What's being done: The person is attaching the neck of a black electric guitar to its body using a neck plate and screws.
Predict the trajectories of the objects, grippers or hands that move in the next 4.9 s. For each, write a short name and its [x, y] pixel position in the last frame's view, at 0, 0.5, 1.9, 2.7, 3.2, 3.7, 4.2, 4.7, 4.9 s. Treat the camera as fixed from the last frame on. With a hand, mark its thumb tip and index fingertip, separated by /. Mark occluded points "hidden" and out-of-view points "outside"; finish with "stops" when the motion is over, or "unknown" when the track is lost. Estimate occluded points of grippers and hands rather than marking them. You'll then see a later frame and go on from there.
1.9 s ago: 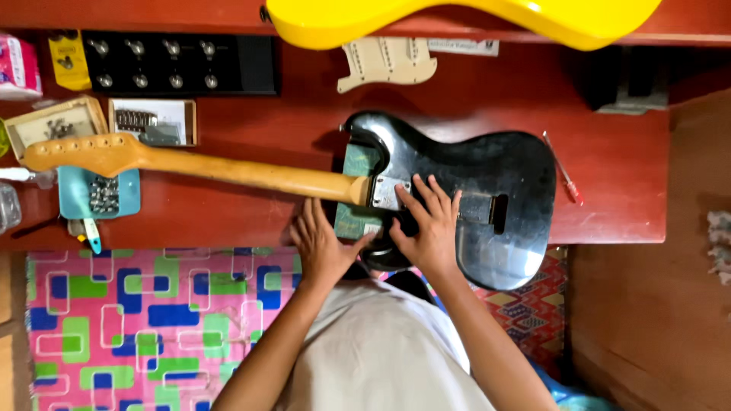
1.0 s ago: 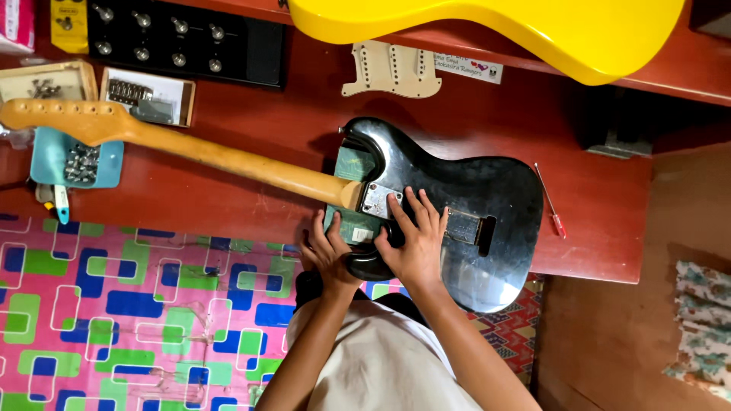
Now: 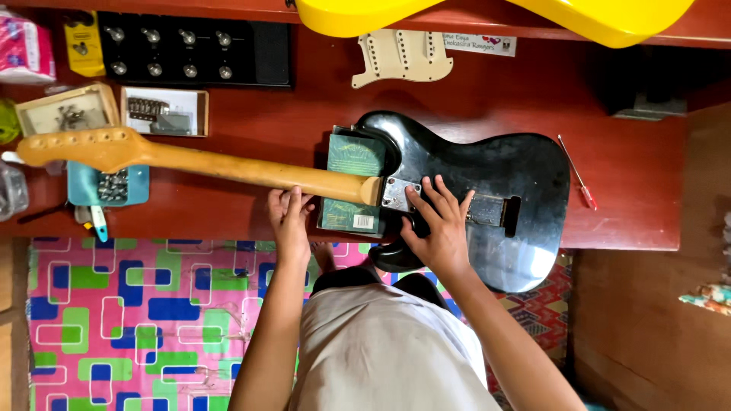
black electric guitar with wooden neck: [448, 198] [442, 198] [441, 194] stops
left hand: [297, 188]/[290, 185] [296, 185]/[286, 183] [395, 208]/[398, 171] [339, 208]/[340, 171] [339, 200]/[344, 174] [339, 200]/[343, 176] [342, 199]/[348, 175] [343, 198]/[348, 173] [366, 204]/[365, 156]
right hand: [406, 220]/[407, 192] [405, 217]/[406, 188] [510, 255]/[547, 275] [395, 196]/[395, 183] stops

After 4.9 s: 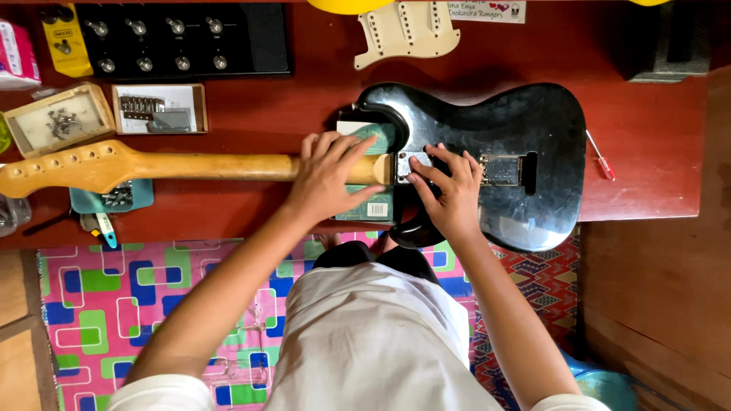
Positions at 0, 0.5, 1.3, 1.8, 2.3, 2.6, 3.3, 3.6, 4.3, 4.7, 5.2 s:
red-handled screwdriver: [598, 154] [598, 154] [641, 155] [462, 148] [447, 146] [443, 145] [439, 150] [439, 144] [434, 141] [425, 152] hidden
left hand: [381, 189]/[377, 138] [407, 179]/[410, 148] [407, 175]/[409, 150] stops
right hand: [410, 177]/[412, 161] [414, 175]/[414, 161] [652, 176]/[667, 174] [477, 145]/[486, 130] [459, 144]/[470, 127] [439, 150]/[448, 128] [440, 151]/[443, 135] [443, 139]/[468, 137] [432, 132]/[441, 134] [444, 156]/[448, 159] [439, 152]/[444, 157]

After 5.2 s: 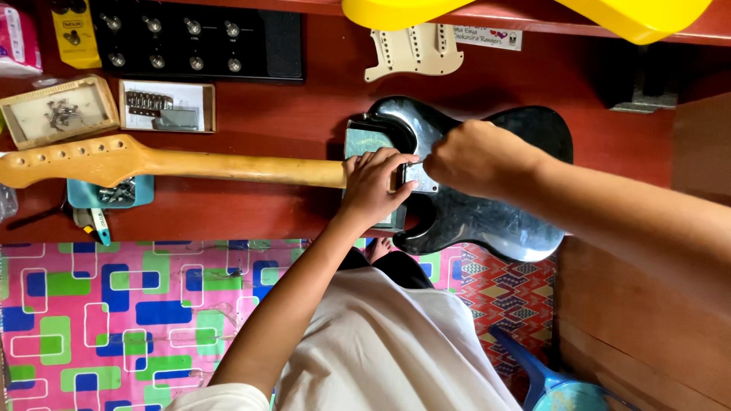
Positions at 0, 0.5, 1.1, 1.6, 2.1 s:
red-handled screwdriver: hidden hidden [448, 159] [472, 169] [452, 168]
right hand: [452, 161]/[456, 166] [446, 171]/[445, 177] [440, 163]/[443, 161] [460, 187]/[463, 160] [434, 193]/[442, 162]

